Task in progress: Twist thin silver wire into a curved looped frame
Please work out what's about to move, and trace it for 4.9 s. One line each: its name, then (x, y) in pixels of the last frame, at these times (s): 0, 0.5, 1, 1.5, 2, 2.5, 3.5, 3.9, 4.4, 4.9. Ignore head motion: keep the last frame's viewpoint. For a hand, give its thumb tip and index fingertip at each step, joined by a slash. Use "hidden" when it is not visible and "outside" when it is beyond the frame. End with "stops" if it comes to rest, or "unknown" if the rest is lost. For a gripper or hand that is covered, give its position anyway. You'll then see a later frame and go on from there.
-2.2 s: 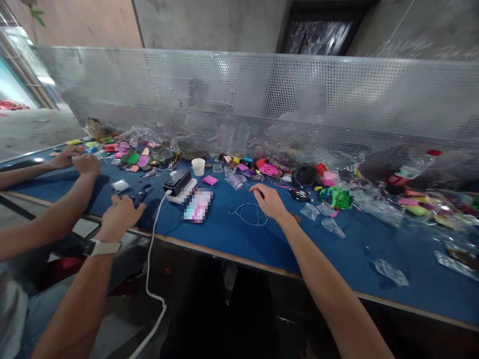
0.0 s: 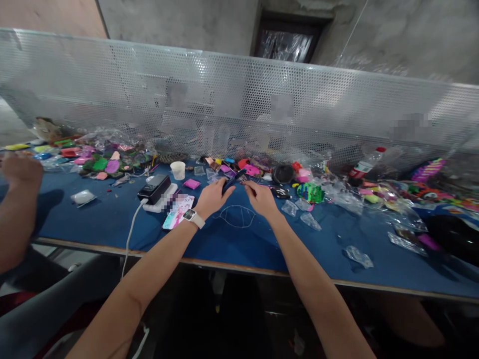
black cutting pliers: (231, 182) (227, 182) (235, 190) (234, 193) (235, 188) (209, 181) (114, 212) stops
left hand: (234, 186)/(227, 182) (232, 184)/(227, 184) (238, 194)/(227, 193) (238, 196)/(226, 195) (238, 193)/(224, 194) (212, 186)/(199, 176) (127, 211)/(112, 207) (207, 188)/(209, 185) (239, 190)/(238, 191) (235, 185)/(233, 186)
right hand: (245, 186)/(238, 184) (261, 177)/(252, 176) (243, 189)/(244, 177) (243, 187)/(244, 189) (247, 184)/(243, 183) (260, 175)/(255, 174) (242, 184)/(239, 183) (240, 185)/(239, 181) stops

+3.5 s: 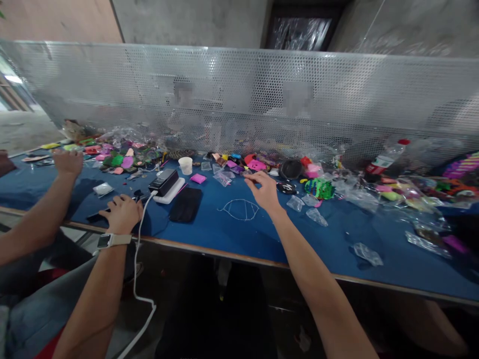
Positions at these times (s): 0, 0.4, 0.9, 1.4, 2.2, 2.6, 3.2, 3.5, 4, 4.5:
left hand: (140, 202)/(127, 199) (211, 181)/(213, 179) (242, 184)/(241, 186) (238, 180)/(237, 180) (239, 177)/(235, 179) (238, 180)/(236, 181) (234, 175)/(230, 177) (241, 186)/(239, 187) (235, 176)/(232, 177) (236, 177)/(233, 179)

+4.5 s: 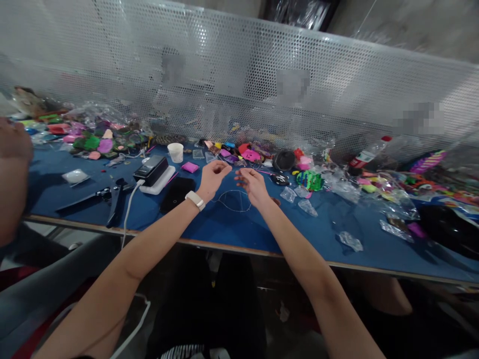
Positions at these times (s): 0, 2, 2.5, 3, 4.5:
silver wire loop frame: (235, 201) (235, 201) (235, 201) (227, 178) (241, 176)
left hand: (233, 167)/(228, 169) (231, 188)/(231, 189) (232, 188)/(232, 188) (223, 167)/(226, 170) (237, 173)/(239, 178)

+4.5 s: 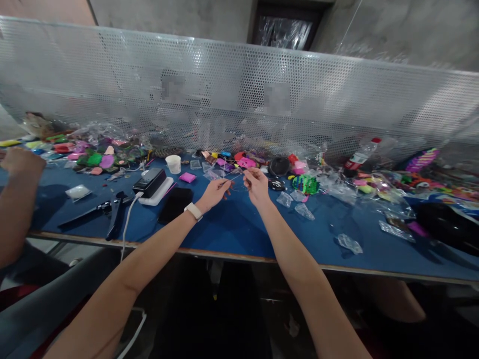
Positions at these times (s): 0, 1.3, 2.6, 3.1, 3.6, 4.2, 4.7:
left hand: (232, 181)/(235, 185) (230, 182)/(227, 188) (227, 173)/(222, 173) (235, 183)/(234, 180) (237, 186)/(229, 185) stops
right hand: (243, 169)/(249, 171) (250, 166)/(251, 167) (241, 171)/(242, 169) (239, 172)/(239, 169) (235, 173)/(236, 168) (238, 173)/(236, 166) (236, 174)/(235, 172)

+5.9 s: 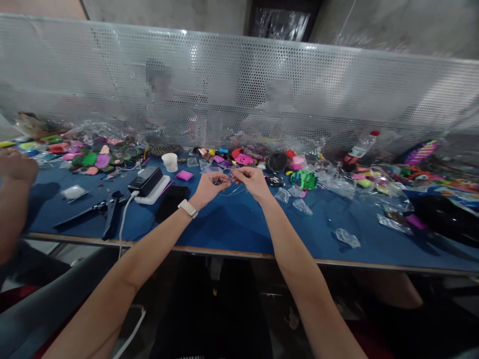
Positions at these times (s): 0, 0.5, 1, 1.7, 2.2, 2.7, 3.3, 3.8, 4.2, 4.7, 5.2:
silver wire loop frame: (234, 185) (235, 186) (236, 183) (229, 152) (235, 150) (238, 140) (234, 132) (227, 137) (228, 137) (235, 136) (234, 131)
left hand: (233, 183)/(229, 180) (233, 185)/(230, 181) (230, 174)/(228, 169) (237, 139)/(229, 145) (240, 133)/(233, 139) (235, 128)/(235, 134) (234, 126)/(235, 131) (225, 130)/(225, 140) (229, 130)/(229, 135) (232, 127)/(235, 131) (234, 127)/(234, 131)
right hand: (232, 171)/(233, 174) (232, 172)/(236, 170) (235, 171)/(239, 165) (227, 133)/(233, 133) (236, 134)/(233, 132) (236, 115)/(238, 128) (241, 117)/(232, 120) (228, 128)/(229, 137) (231, 132)/(228, 131) (236, 121)/(238, 132) (238, 123)/(232, 124)

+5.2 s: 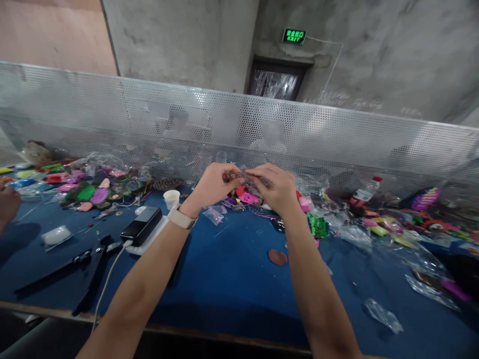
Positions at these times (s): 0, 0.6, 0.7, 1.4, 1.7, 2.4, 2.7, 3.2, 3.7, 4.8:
silver wire loop frame: (245, 183) (244, 181) (243, 180) (253, 172) (253, 171) (247, 170) (247, 168) (246, 168) (239, 179) (244, 179)
left hand: (245, 181)/(244, 184) (240, 178)/(240, 182) (240, 179)/(240, 182) (232, 168)/(231, 161) (237, 168)/(235, 172) (236, 171)/(232, 174) (234, 170)/(232, 174) (229, 170)/(229, 173) (235, 177)/(236, 180) (241, 175)/(245, 176)
right hand: (250, 176)/(243, 176) (248, 177)/(241, 178) (248, 177)/(242, 179) (267, 162)/(270, 165) (268, 160)/(270, 164) (266, 160)/(266, 165) (263, 162)/(264, 166) (262, 165)/(272, 156) (237, 181)/(236, 178) (241, 178)/(247, 169)

